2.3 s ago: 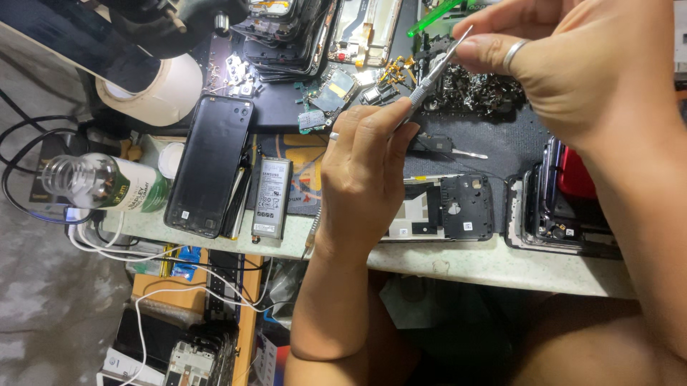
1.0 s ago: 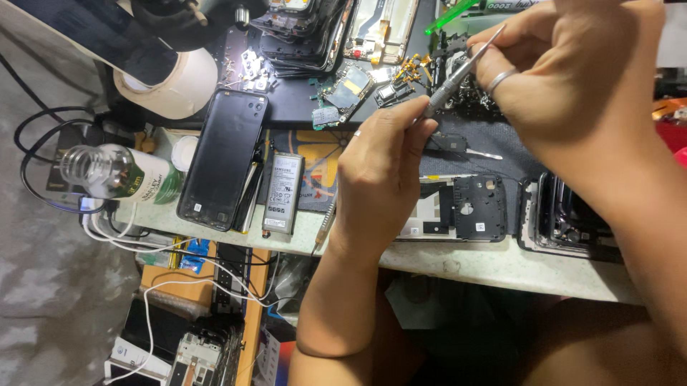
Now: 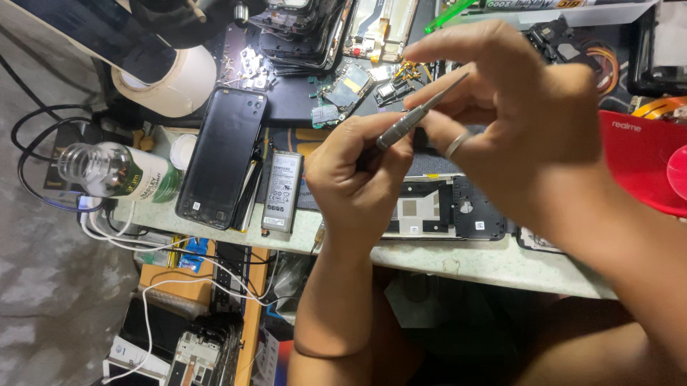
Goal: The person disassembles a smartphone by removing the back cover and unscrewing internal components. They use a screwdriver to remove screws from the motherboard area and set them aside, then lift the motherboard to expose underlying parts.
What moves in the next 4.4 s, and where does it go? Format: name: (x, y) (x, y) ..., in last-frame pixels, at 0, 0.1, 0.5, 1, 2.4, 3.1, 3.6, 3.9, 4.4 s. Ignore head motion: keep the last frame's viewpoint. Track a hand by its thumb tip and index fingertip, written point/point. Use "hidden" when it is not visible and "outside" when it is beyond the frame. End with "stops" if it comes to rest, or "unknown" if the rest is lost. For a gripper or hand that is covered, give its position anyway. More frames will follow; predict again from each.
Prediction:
precision screwdriver with red cap: (401, 127) (397, 129) (383, 126) (367, 128) (388, 123) (415, 108) (411, 109) (348, 103) (300, 173)
left hand: (404, 130)/(401, 125) (404, 131)/(402, 126) (402, 130)/(398, 127) (390, 133)/(389, 138) (403, 134)/(404, 134) (411, 132)/(417, 130) (414, 131)/(412, 122) (348, 135)/(339, 102) (289, 186)/(251, 180)
right hand: (421, 109)/(424, 41) (413, 116)/(418, 51) (418, 112)/(420, 61) (417, 131)/(391, 110) (433, 93)/(430, 84) (468, 73)/(474, 64) (450, 78)/(458, 72) (437, 147)/(421, 114) (404, 241)/(389, 200)

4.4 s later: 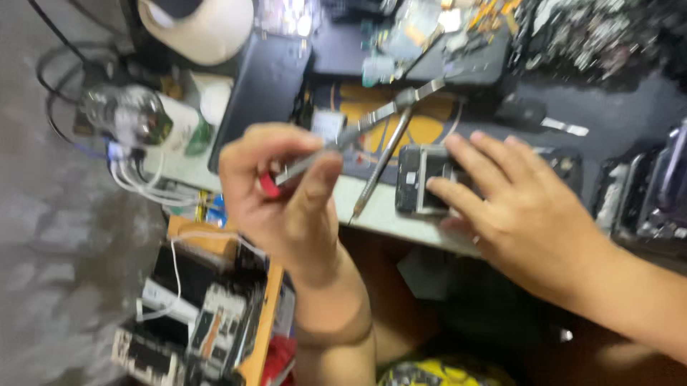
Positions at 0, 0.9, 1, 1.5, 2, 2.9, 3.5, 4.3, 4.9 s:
precision screwdriver with red cap: (349, 136) (372, 149) (371, 149) (386, 142) (393, 137) (401, 131) (397, 132) (432, 127) (411, 124)
opened black smartphone chassis: (472, 184) (472, 184) (472, 184) (472, 184) (472, 184) (472, 184) (472, 184) (500, 191) (500, 192)
left hand: (335, 154)/(286, 142) (383, 155)/(336, 137) (379, 155)/(338, 138) (392, 147)/(365, 120) (397, 142)/(374, 119) (406, 139)/(387, 116) (404, 139)/(383, 112) (424, 134)/(413, 110) (418, 130)/(387, 103)
right hand: (451, 220)/(440, 172) (446, 235)/(433, 198) (454, 237)/(437, 199) (455, 235)/(419, 190) (454, 233)/(421, 187) (429, 304)/(401, 280) (445, 250)/(443, 213) (441, 222)/(438, 165) (441, 224)/(435, 165)

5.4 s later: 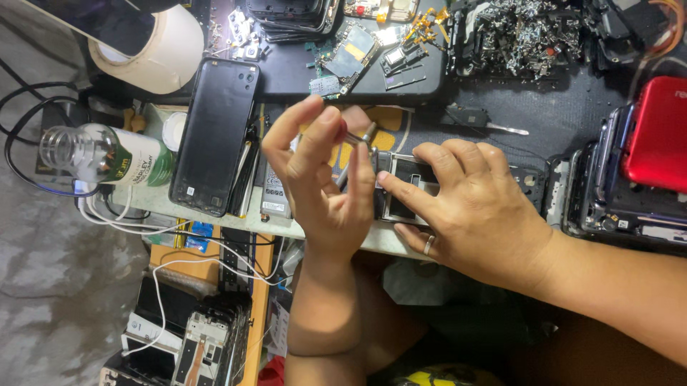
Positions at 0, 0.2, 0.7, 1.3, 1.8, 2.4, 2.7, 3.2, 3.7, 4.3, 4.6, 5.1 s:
precision screwdriver with red cap: (352, 138) (348, 133) (350, 135) (323, 136) (341, 146) (355, 151) (359, 149) (344, 138) (364, 138) (361, 139) stops
left hand: (366, 142)/(330, 124) (370, 143)/(324, 114) (368, 142)/(327, 112) (351, 142)/(278, 122) (375, 157)/(293, 120) (390, 166)/(319, 131) (391, 161)/(319, 122) (369, 147)/(310, 124) (377, 144)/(337, 113) (380, 142)/(337, 113) (380, 138)/(335, 112) (371, 145)/(328, 120)
right hand: (402, 230)/(387, 176) (402, 228)/(389, 174) (400, 226)/(389, 173) (400, 227)/(387, 173) (412, 190)/(419, 175) (414, 188)/(428, 179) (412, 193)/(427, 176) (412, 207)/(424, 156) (411, 206)/(421, 155) stops

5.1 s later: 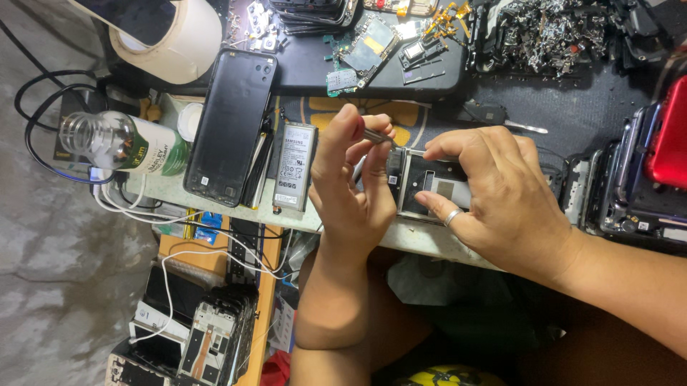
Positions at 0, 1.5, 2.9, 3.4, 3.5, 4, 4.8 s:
precision screwdriver with red cap: (374, 135) (393, 134) (356, 137) (352, 148) (359, 148) (341, 158) (362, 160)
left hand: (386, 144)/(347, 118) (397, 144)/(378, 121) (383, 146)/(322, 121) (384, 157)/(314, 125) (389, 157)/(322, 124) (369, 160)/(309, 140) (380, 160)/(340, 136)
right hand: (424, 202)/(432, 152) (423, 201)/(431, 150) (423, 198)/(427, 144) (428, 181)/(437, 169) (427, 180)/(439, 169) (414, 230)/(415, 159) (417, 217)/(408, 165)

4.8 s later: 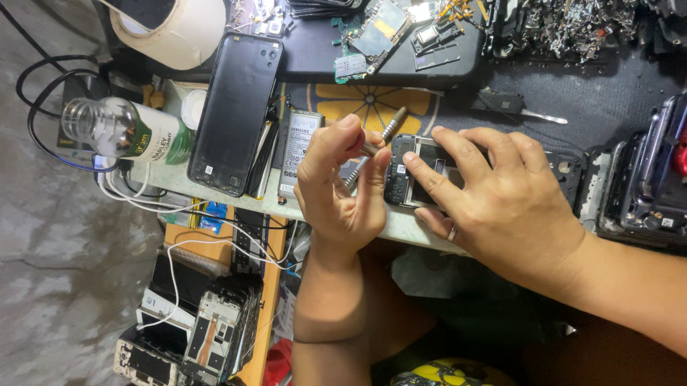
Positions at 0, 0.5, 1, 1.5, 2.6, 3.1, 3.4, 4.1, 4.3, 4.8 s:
precision screwdriver with red cap: (367, 149) (357, 155) (371, 142) (361, 142) (368, 141) (366, 141) (365, 138) (351, 152) (383, 167) (391, 164)
left hand: (386, 149)/(344, 123) (387, 149)/(331, 135) (388, 148)/(349, 127) (374, 146)/(343, 126) (376, 142)/(353, 122) (382, 144)/(354, 120) (381, 138)/(349, 115) (375, 155)/(312, 127) (399, 175)/(338, 150) (414, 175)/(358, 140)
right hand: (424, 210)/(416, 155) (420, 211)/(412, 153) (421, 211)/(407, 162) (417, 211)/(411, 162) (417, 210)/(415, 159) (417, 212)/(415, 161) (416, 211)/(416, 160) (421, 204)/(425, 165) (431, 190)/(435, 175) (431, 188)/(449, 175)

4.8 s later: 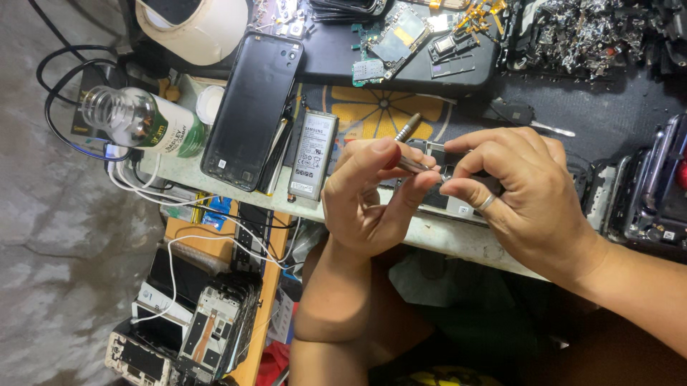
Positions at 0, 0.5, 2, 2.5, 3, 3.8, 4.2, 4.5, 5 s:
precision screwdriver with red cap: (410, 164) (437, 177) (434, 185) (415, 181) (386, 160) (415, 157) (415, 154) (418, 157) (401, 153)
left hand: (430, 177)/(383, 138) (453, 192)/(414, 160) (435, 197)/(410, 151) (435, 183)/(404, 123) (401, 167)/(369, 139) (416, 163)/(399, 145) (418, 159)/(398, 139) (420, 166)/(399, 145) (411, 151)/(388, 132)
right hand: (445, 191)/(462, 179) (453, 197)/(452, 175) (456, 202)/(452, 188) (452, 207)/(441, 167) (442, 212)/(449, 146) stops

